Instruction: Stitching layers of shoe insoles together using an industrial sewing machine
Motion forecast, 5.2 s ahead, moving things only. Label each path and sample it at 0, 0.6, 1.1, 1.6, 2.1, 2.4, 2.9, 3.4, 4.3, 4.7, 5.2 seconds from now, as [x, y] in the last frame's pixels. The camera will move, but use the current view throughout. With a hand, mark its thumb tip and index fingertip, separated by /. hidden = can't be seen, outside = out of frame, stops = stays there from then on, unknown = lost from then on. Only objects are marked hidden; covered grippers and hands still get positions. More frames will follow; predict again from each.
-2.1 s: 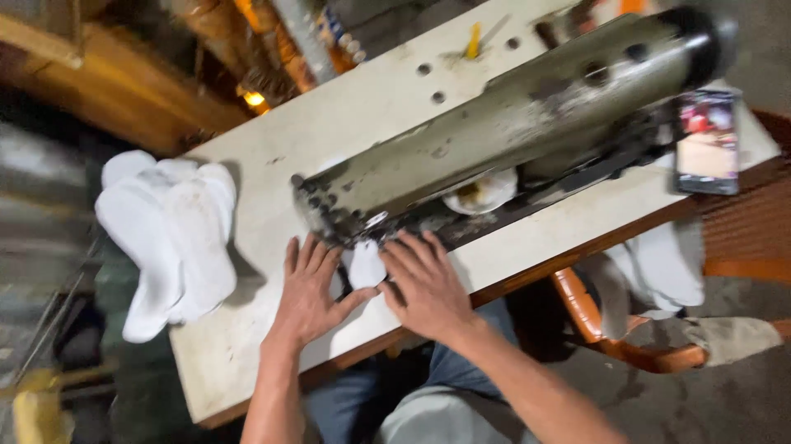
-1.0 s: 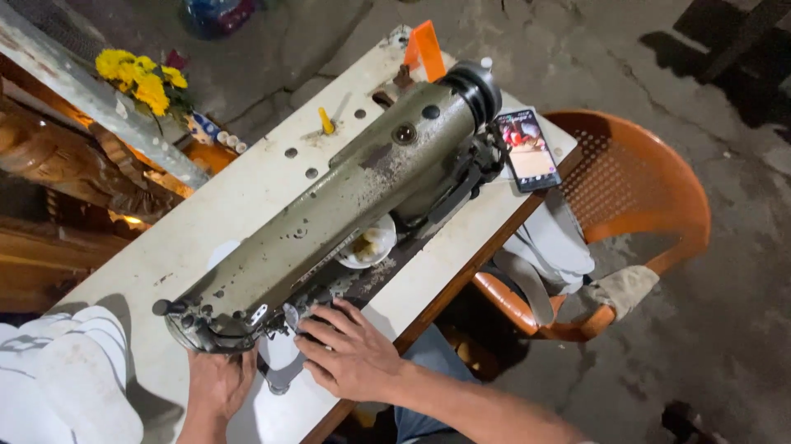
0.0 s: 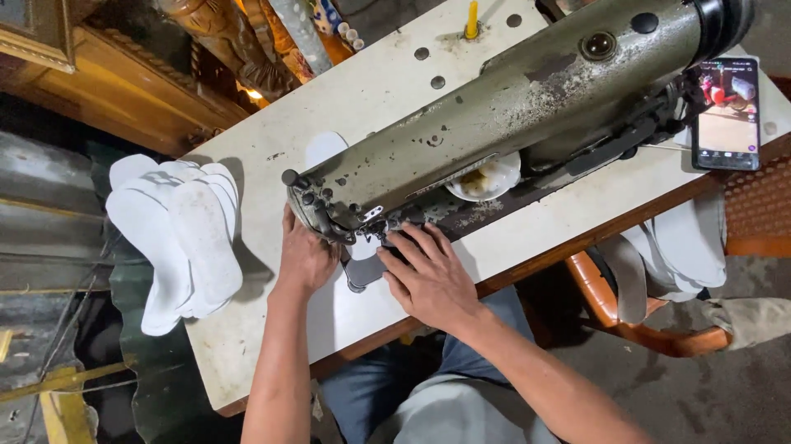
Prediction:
white shoe insole: [358, 248] [355, 244] [320, 238] [345, 269] [375, 292] [379, 293] [381, 289] [378, 280] [376, 273] [378, 271] [376, 267]
left hand: [340, 236]/[339, 205] [335, 233]/[331, 199] [333, 248]/[316, 226] [361, 311]/[334, 290] [399, 353]/[380, 329] [396, 356]/[379, 330] [400, 350]/[385, 320] [391, 343]/[384, 316] [397, 334]/[383, 305] [399, 328]/[383, 302] [394, 321]/[380, 293]
right hand: [384, 273]/[377, 253] [386, 272]/[378, 250] [390, 273]/[381, 250] [393, 274]/[384, 247] [394, 272]/[383, 248] [400, 267]/[388, 249] stops

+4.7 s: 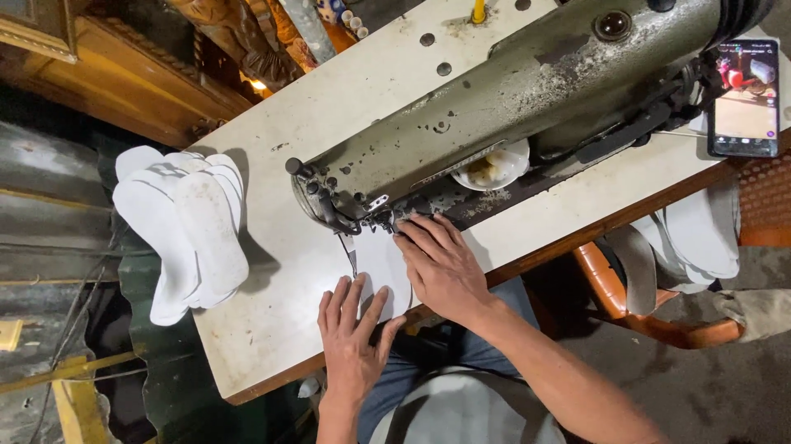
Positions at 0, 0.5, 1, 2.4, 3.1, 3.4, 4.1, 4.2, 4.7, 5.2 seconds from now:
white shoe insole: [381, 260] [379, 256] [373, 256] [370, 251] [371, 251] [376, 251] [366, 243] [366, 245] [364, 247] [360, 243]
left hand: [402, 318]/[386, 291] [397, 310]/[383, 283] [393, 309]/[378, 280] [391, 286]/[361, 254] [390, 285]/[355, 239] [384, 284]/[336, 270] [370, 269]/[328, 245] [368, 274]/[324, 263] [369, 268]/[339, 221] [381, 262]/[338, 208]
right hand: [408, 258]/[394, 236] [408, 257]/[394, 236] [404, 261]/[391, 238] [405, 259]/[392, 240] [396, 267]/[389, 245] [395, 271]/[396, 242] [396, 272]/[391, 243] [395, 270]/[393, 241] stops

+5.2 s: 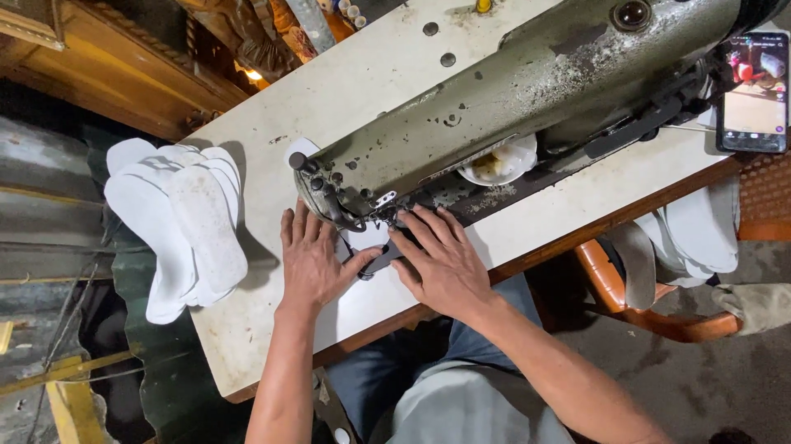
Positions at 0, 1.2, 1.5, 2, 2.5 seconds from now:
white shoe insole: [361, 236] [341, 246] [361, 267] [385, 275] [389, 267]
left hand: [383, 254]/[338, 199] [373, 293]/[335, 263] [389, 321]/[357, 292] [424, 337]/[410, 312] [430, 327]/[411, 303]
right hand: [392, 261]/[391, 235] [394, 263]/[392, 230] [395, 261]/[393, 230] [414, 253]/[395, 232] [417, 252]/[402, 235]

